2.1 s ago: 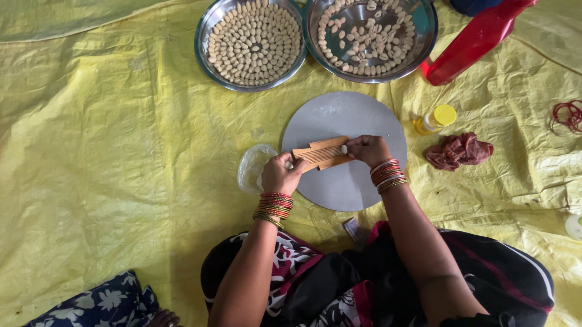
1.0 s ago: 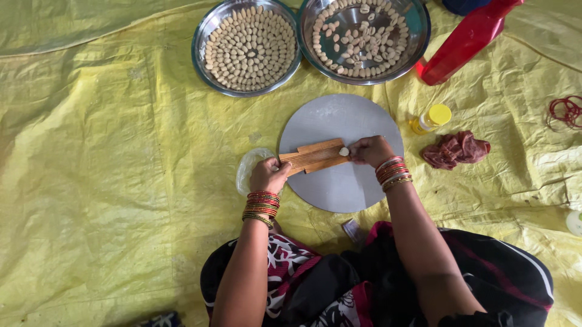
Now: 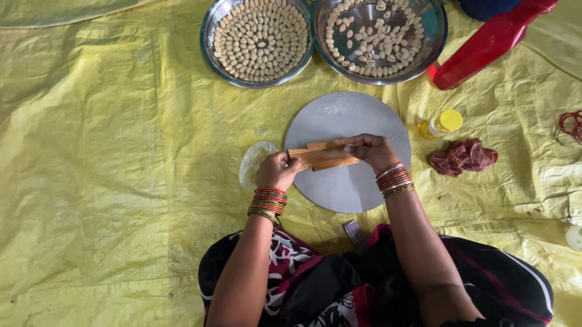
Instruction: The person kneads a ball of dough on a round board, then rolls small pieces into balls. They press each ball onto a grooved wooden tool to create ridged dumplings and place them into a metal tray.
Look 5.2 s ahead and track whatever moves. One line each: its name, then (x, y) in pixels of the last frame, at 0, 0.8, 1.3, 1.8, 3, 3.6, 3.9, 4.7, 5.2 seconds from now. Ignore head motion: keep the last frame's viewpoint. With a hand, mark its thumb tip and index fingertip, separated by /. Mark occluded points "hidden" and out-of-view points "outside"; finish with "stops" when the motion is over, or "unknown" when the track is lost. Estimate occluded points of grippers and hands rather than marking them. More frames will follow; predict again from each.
small dough piece: (348, 148) (326, 154) (333, 153) (340, 151) (348, 149) hidden hidden hidden hidden
large dough lump: hidden (289, 163) (288, 164) (287, 164) hidden hidden (308, 174) (319, 182) (323, 184)
left hand: (300, 160)/(292, 165) (305, 159)/(296, 164) (304, 160)/(296, 166) (303, 159)/(296, 167) (297, 160)/(289, 167) (299, 154)/(295, 155) (305, 146)/(310, 147) (324, 161)/(324, 144) (330, 168)/(327, 150)
right hand: (350, 148)/(347, 143) (327, 154)/(326, 150) (336, 152)/(336, 148) (347, 151)/(345, 147) (346, 153)/(349, 142) (389, 107)/(386, 100) (327, 141)/(316, 125) (333, 172)/(324, 169) (351, 145)/(347, 139)

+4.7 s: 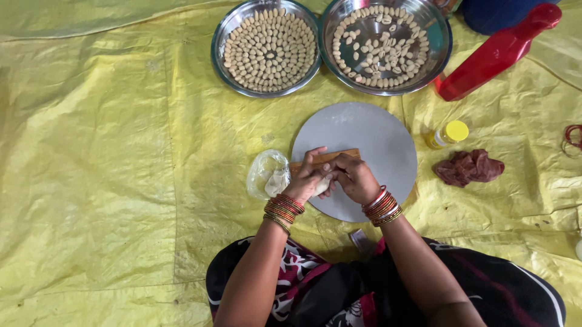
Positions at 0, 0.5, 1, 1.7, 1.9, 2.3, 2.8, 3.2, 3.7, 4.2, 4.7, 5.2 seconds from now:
small dough piece: hidden (351, 146) (364, 142) (350, 151) (352, 152) (347, 156) (335, 163) (339, 161) (345, 159) (345, 156) (362, 155) hidden
large dough lump: (322, 185) (326, 187) hidden hidden hidden hidden hidden hidden hidden hidden hidden (309, 178)
left hand: (327, 164)/(326, 149) (333, 172)/(329, 155) (302, 159)/(293, 162) (302, 167)/(288, 170) (305, 164)/(290, 172) (317, 161)/(308, 170) (312, 160)/(303, 171) (311, 161)/(301, 171) (310, 162)/(300, 172) (309, 162)/(295, 173) (301, 166)/(290, 168) (311, 152)/(311, 155)
right hand: (335, 176)/(327, 172) (353, 150)/(350, 144) (367, 144)/(365, 139) (350, 150)/(347, 152) (351, 151)/(346, 151) (348, 155)/(345, 154) (338, 163)/(338, 159) (345, 162)/(343, 157) (353, 159)/(351, 157) (349, 158)/(352, 152) (368, 154)/(364, 151) (388, 95)/(376, 87)

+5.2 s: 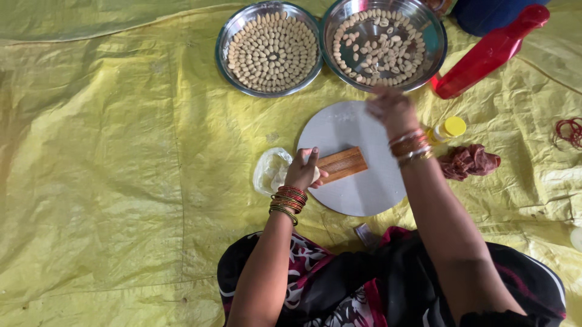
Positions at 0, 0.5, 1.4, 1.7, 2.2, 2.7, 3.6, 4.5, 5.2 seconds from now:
small dough piece: hidden hidden (336, 156) (345, 148) (324, 162) (329, 166) (346, 150) (353, 145) (342, 153)
left hand: (317, 149)/(315, 152) (325, 150)/(328, 145) (331, 155)/(323, 140) (321, 158)/(318, 140) (326, 157)/(331, 168) (325, 163)/(325, 170) (305, 161)/(307, 155) (309, 178)/(293, 165) (318, 168)/(306, 165)
right hand: (390, 93)/(377, 86) (334, 181)/(325, 166) (335, 156)/(331, 158) (349, 149)/(349, 141) (331, 164)/(327, 158) (333, 167)/(331, 162) (348, 151)/(346, 147) (354, 141)/(350, 152) (352, 152)/(347, 146)

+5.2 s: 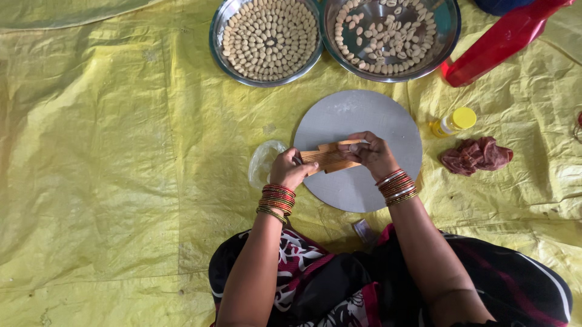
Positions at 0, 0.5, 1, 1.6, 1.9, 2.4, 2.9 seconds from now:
grooved wooden board: (329, 158) (325, 157) (327, 158) (329, 157) (331, 159) (326, 162) (317, 165)
small dough piece: (344, 147) (336, 156) (340, 155) (346, 152) (349, 150) (352, 149) (371, 146)
right hand: (354, 147)/(349, 140) (337, 156)/(336, 152) (343, 155)/(343, 150) (352, 153)/(350, 149) (356, 151)/(357, 149) (349, 152)/(356, 141) (375, 144)/(374, 141)

